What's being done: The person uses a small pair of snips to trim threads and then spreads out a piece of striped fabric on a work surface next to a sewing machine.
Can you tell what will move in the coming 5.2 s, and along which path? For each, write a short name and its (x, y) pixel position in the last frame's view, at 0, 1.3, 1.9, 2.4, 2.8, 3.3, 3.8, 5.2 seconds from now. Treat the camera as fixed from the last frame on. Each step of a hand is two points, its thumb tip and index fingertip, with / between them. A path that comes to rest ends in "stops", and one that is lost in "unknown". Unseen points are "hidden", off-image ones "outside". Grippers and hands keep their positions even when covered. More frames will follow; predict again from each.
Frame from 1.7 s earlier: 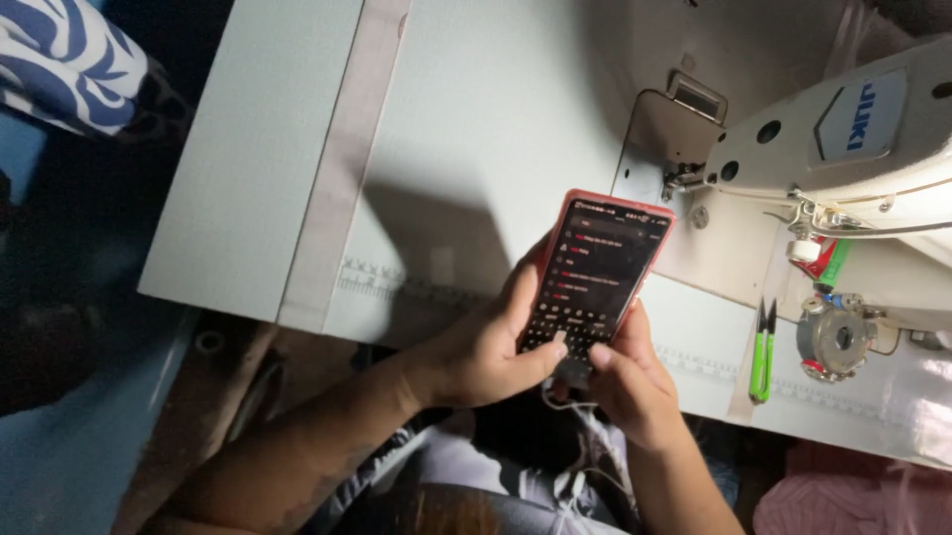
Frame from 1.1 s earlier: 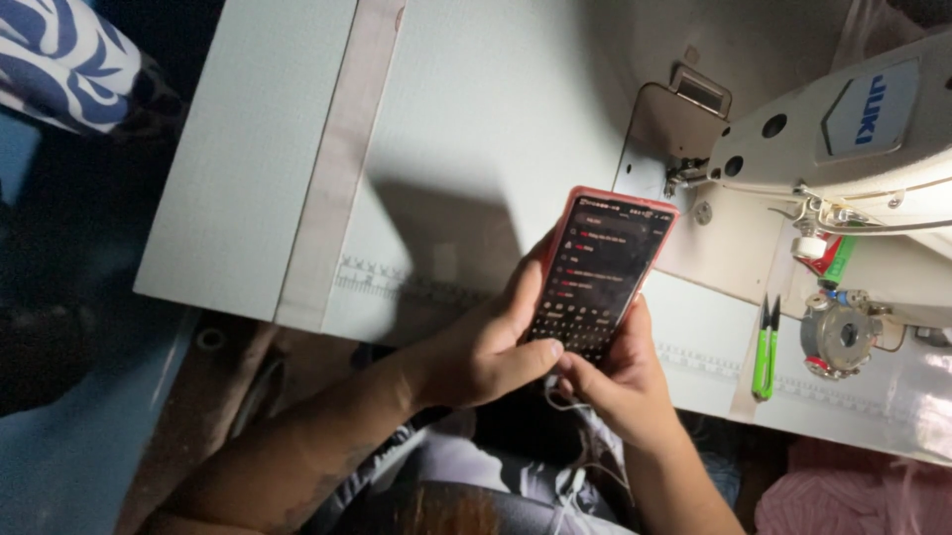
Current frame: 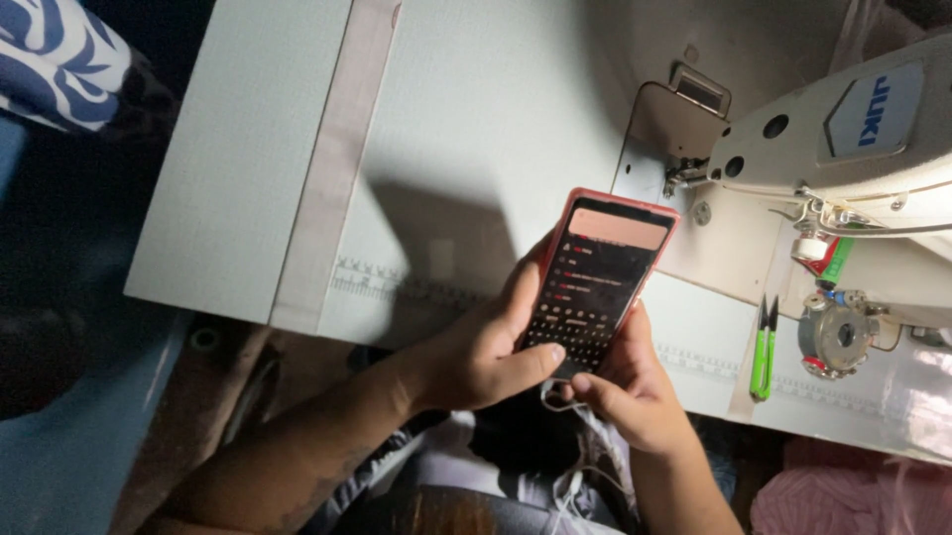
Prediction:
smartphone in a red case: (595, 285) (582, 280) (588, 273) stops
left hand: (558, 345)/(566, 234) (548, 343)/(566, 226) (546, 328)/(564, 226) (544, 316)/(574, 224) (543, 318)/(574, 228) (547, 319)/(580, 231) (535, 303)/(565, 222) (544, 317)/(553, 229)
right hand: (575, 379)/(599, 288) (661, 339)/(668, 268) (644, 342)/(604, 294) (642, 352)/(654, 286) (607, 365)/(603, 297) (645, 365)/(670, 276) (581, 373)/(577, 284) (585, 366)/(577, 282)

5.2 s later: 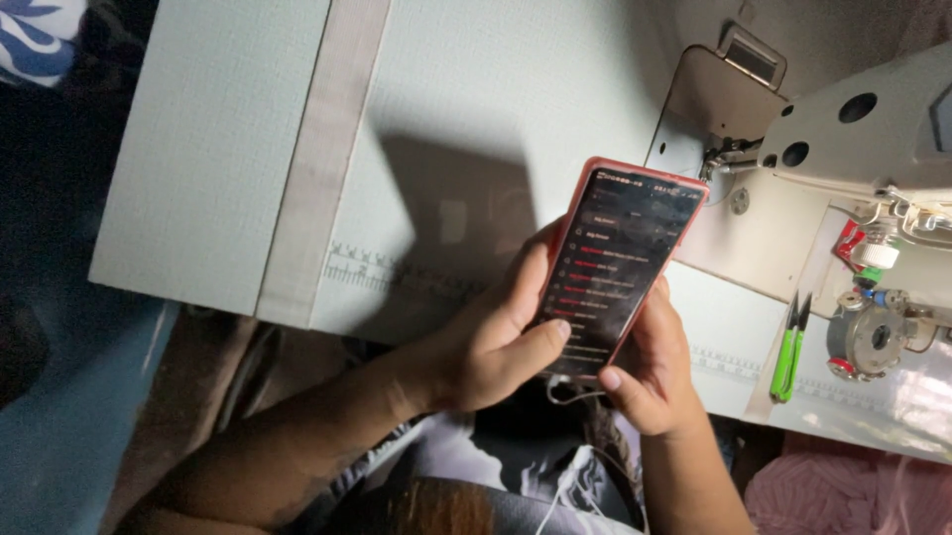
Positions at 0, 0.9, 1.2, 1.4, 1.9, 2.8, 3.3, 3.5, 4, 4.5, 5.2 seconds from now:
left hand: (565, 324)/(580, 222) (567, 322)/(580, 217) (564, 307)/(598, 218) (566, 306)/(603, 221) (565, 305)/(602, 221) (566, 308)/(605, 221) (574, 309)/(608, 220) (570, 310)/(600, 216) (570, 304)/(610, 227) (567, 316)/(604, 225) (569, 322)/(611, 232)
right hand: (606, 376)/(600, 279) (620, 364)/(602, 275) (619, 366)/(599, 284) (617, 367)/(596, 284) (620, 365)/(597, 284) (622, 366)/(595, 283) (627, 358)/(701, 248) (621, 345)/(661, 237) (658, 346)/(621, 244) (646, 330)/(605, 263) (683, 290)/(616, 262)

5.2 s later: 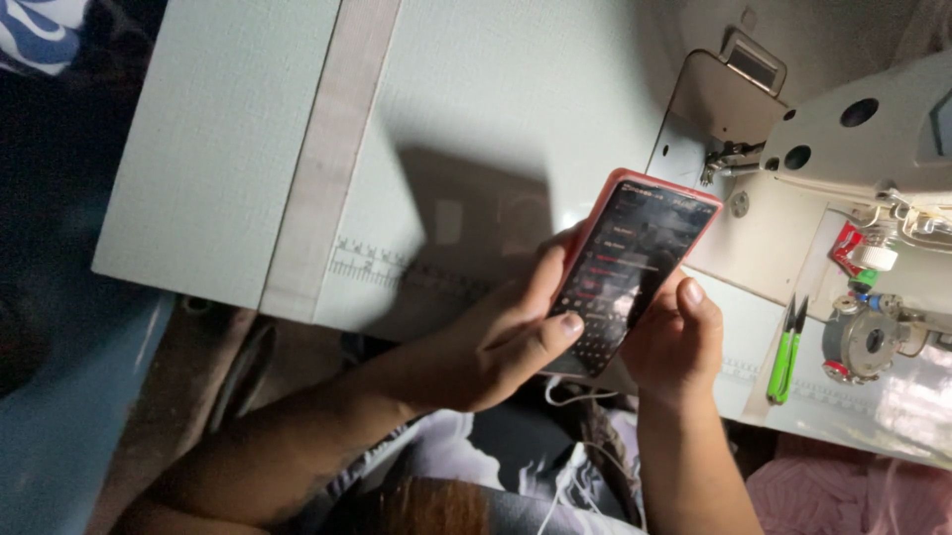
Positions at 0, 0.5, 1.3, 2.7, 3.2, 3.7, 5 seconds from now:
left hand: (580, 316)/(621, 228) (582, 313)/(620, 234) (579, 317)/(605, 231) (570, 295)/(617, 229) (562, 283)/(615, 227) (566, 291)/(613, 222) (571, 320)/(602, 222)
right hand: (688, 288)/(622, 260) (668, 282)/(615, 270) (643, 290)/(615, 285) (711, 286)/(610, 276) (632, 350)/(603, 265) (607, 335)/(613, 268) (610, 364)/(610, 274)

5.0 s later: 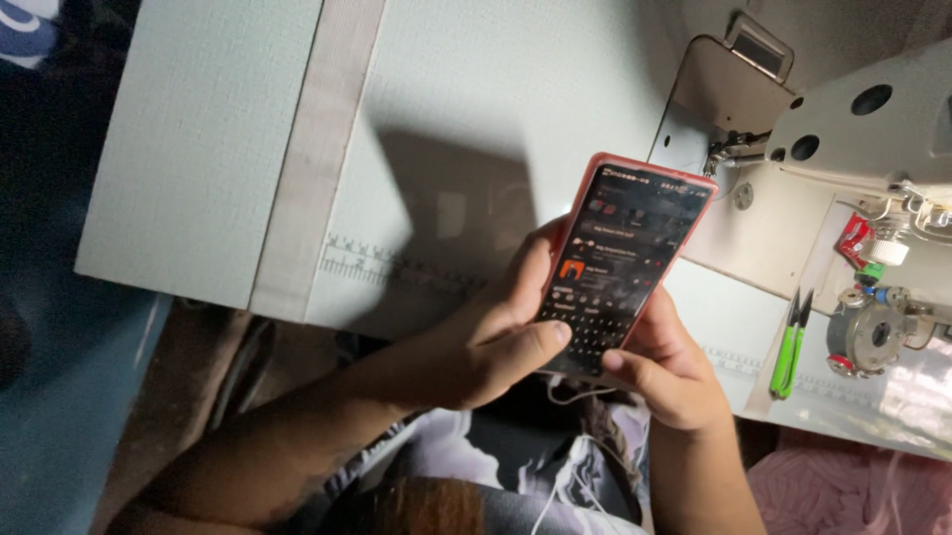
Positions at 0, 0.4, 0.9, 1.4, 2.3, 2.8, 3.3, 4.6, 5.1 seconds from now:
left hand: (567, 323)/(599, 221) (560, 343)/(590, 217) (557, 348)/(592, 223) (560, 346)/(593, 217) (557, 346)/(591, 217) (555, 343)/(590, 217) (553, 349)/(592, 225) (553, 344)/(596, 225) (565, 346)/(590, 221)

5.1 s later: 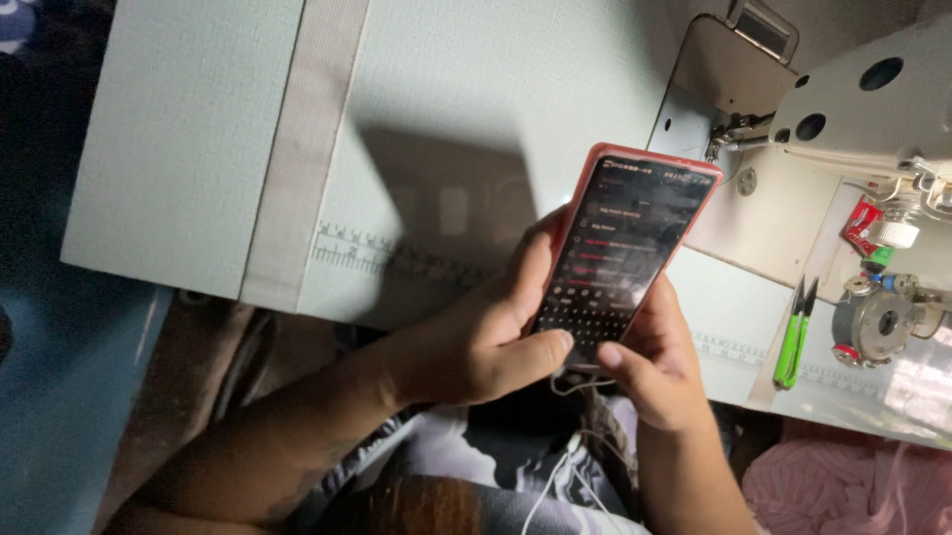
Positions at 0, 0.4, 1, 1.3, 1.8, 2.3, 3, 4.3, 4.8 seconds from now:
left hand: (562, 334)/(587, 205) (561, 334)/(590, 201) (561, 328)/(593, 203) (559, 329)/(594, 205) (557, 328)/(592, 202) (558, 325)/(595, 208) (560, 309)/(598, 204) (554, 297)/(604, 208) (558, 309)/(597, 202)
right hand: (605, 352)/(616, 253) (607, 358)/(610, 270) (611, 378)/(607, 267) (598, 371)/(610, 263) (602, 372)/(607, 269) (602, 373)/(605, 270) (605, 371)/(609, 269) (606, 343)/(655, 233) (606, 371)/(602, 278)

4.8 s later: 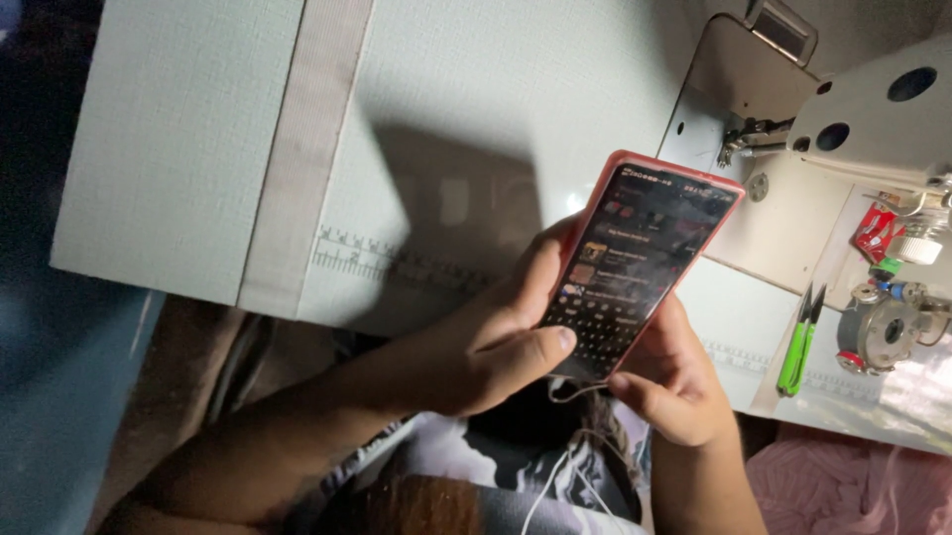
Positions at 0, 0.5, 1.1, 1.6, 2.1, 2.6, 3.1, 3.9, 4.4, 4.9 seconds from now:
right hand: (614, 383)/(612, 287) (613, 371)/(614, 274) (613, 369)/(614, 276) (613, 372)/(614, 275) (611, 377)/(615, 282) (609, 376)/(618, 277) (600, 382)/(728, 286) (671, 335)/(648, 285) (655, 335)/(639, 282) (648, 337)/(637, 294)

